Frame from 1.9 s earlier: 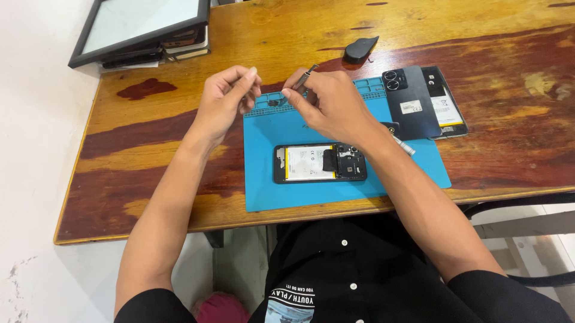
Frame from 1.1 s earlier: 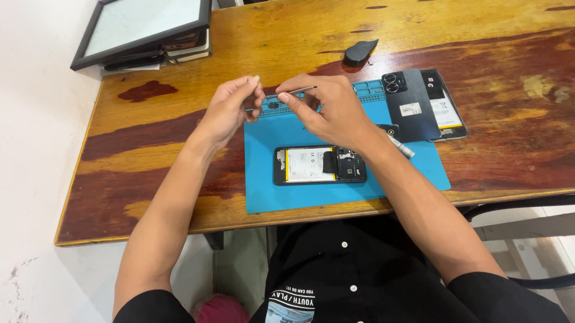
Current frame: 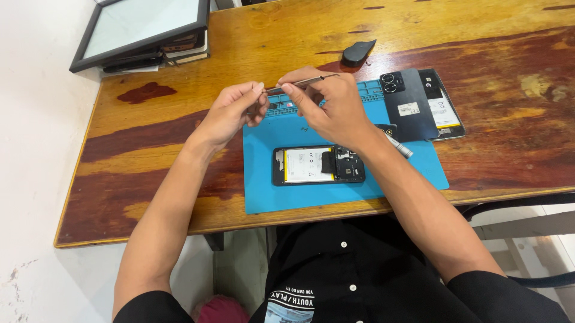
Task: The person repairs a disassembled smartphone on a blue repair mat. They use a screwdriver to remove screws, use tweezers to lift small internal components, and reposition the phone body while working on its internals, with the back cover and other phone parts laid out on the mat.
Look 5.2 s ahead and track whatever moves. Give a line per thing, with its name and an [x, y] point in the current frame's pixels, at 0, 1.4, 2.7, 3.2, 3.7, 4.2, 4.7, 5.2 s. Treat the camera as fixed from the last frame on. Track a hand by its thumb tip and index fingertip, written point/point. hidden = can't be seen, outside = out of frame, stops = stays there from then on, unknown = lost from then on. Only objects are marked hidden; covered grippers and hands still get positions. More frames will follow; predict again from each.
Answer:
metal tweezers: [299, 83] [304, 81] [302, 83] [302, 81] [302, 79] [295, 93] [288, 110] [281, 116]
left hand: [263, 80]/[266, 102] [264, 83]/[269, 100] [265, 81]/[268, 98] [266, 82]/[269, 100] [273, 93]/[273, 105] [278, 144]/[280, 140] [278, 157]/[283, 150] [269, 151]/[278, 147]
right hand: [285, 86]/[282, 83] [289, 85]/[287, 83] [287, 86]/[285, 84] [287, 84]/[286, 84] [291, 81]/[291, 84] [283, 103]/[287, 104] [280, 120]/[285, 121] [275, 128]/[279, 127]

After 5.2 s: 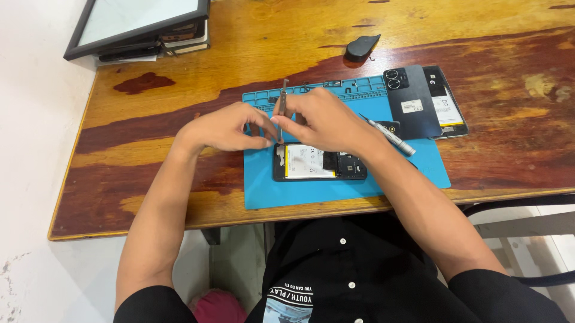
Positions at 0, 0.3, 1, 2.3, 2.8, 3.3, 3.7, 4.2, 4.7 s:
metal tweezers: [282, 110] [278, 118] [289, 103] [290, 101] [291, 101] [292, 98] [294, 90] [296, 83] [300, 79]
left hand: [269, 146]/[278, 142] [269, 146]/[275, 141] [270, 168]/[274, 156] [263, 161]/[265, 158] [270, 139]/[267, 144] [280, 131]/[274, 132] [276, 96]/[270, 111] [272, 85]/[274, 97] [272, 78]/[276, 97]
right hand: [276, 123]/[280, 122] [273, 128]/[277, 126] [280, 113]/[282, 112] [281, 114]/[285, 112] [284, 113]/[286, 110] [283, 109]/[287, 105] [285, 101]/[288, 97] [287, 88]/[288, 85] [287, 83]/[287, 80]

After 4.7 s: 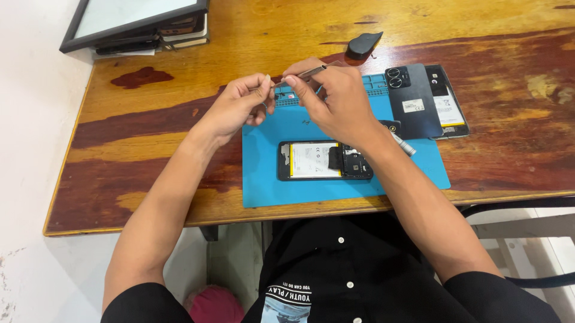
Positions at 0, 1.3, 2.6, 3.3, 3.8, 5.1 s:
metal tweezers: [300, 76] [307, 71] [286, 111] stops
left hand: [272, 75]/[275, 94] [273, 81]/[277, 98] [275, 164]/[286, 142] [276, 164]/[285, 142] [276, 163]/[284, 143] [283, 141]/[284, 135]
right hand: [287, 80]/[287, 77] [293, 74]/[292, 74] [280, 121]/[283, 118] [280, 124]/[282, 121] [277, 126]/[282, 126] [273, 124]/[293, 122]

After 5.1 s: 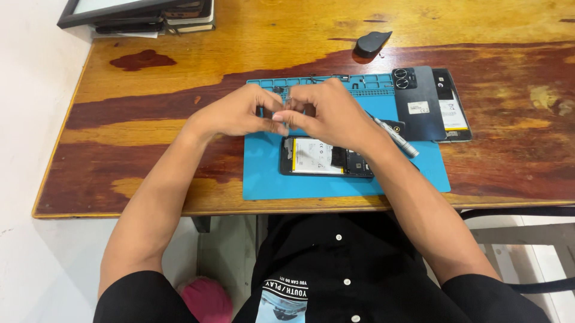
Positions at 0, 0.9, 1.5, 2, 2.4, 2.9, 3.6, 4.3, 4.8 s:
metal tweezers: [288, 106] [292, 107] [288, 106] [313, 73] [310, 78] stops
left hand: [285, 136]/[285, 129] [293, 126]/[295, 125] [282, 123]/[287, 124] [291, 161]/[287, 136] [292, 152]/[286, 137] [296, 134]/[294, 112] [296, 132]/[294, 115] [297, 132]/[297, 114] [303, 125]/[301, 110]
right hand: [277, 117]/[296, 117] [283, 117]/[295, 115] [280, 114]/[285, 117] [305, 80]/[315, 81] [298, 87]/[309, 88] [299, 78]/[306, 87] [301, 85]/[310, 84] [297, 88]/[306, 88] [299, 81]/[307, 83]

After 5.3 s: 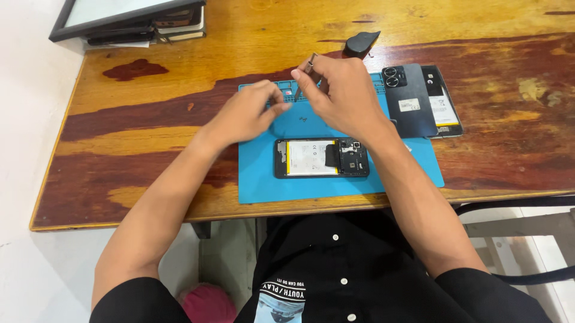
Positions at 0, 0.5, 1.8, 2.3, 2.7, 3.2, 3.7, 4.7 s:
metal tweezers: [305, 76] [297, 72] [295, 72] [297, 79] [305, 81] [280, 112] [278, 117] [255, 166]
left hand: [292, 106]/[280, 102] [270, 69]/[269, 80] [263, 60]/[265, 84] [264, 65]/[265, 89] [266, 104]/[266, 115] [268, 158]/[261, 153] [264, 162]/[264, 156] [269, 139]/[261, 134]
right hand: [295, 74]/[302, 77] [292, 72]/[296, 85] [293, 72]/[290, 68] [286, 84]/[285, 75] [290, 86]/[290, 90] [270, 124]/[273, 125] [271, 130]/[271, 131] [257, 174]/[256, 181]

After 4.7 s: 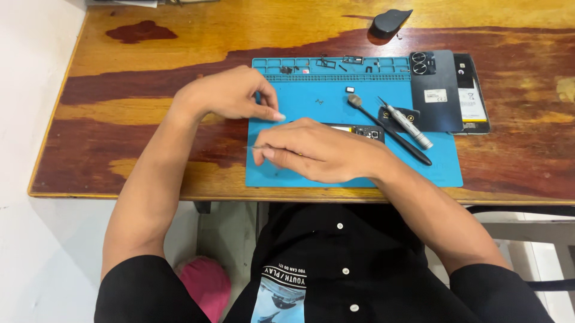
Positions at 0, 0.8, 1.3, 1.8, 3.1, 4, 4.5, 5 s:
metal tweezers: [264, 148] [271, 168] [286, 151] [287, 154] [332, 168] [325, 165] stops
opened black smartphone with exposed battery: [342, 132] [342, 132] [335, 159] [335, 159] [336, 143] stops
left hand: [278, 120]/[270, 114] [283, 117]/[279, 108] [284, 113]/[279, 106] [284, 114]/[278, 107] [289, 158]/[278, 136] [285, 160]/[286, 143] [290, 154]/[286, 138] [287, 158]/[286, 139]
right hand: [266, 157]/[263, 164] [278, 174]/[274, 167] [292, 160]/[293, 154] [293, 160]/[289, 155] [322, 165]/[322, 160] [316, 166]/[316, 159] [318, 162]/[318, 157] [319, 162]/[319, 158]

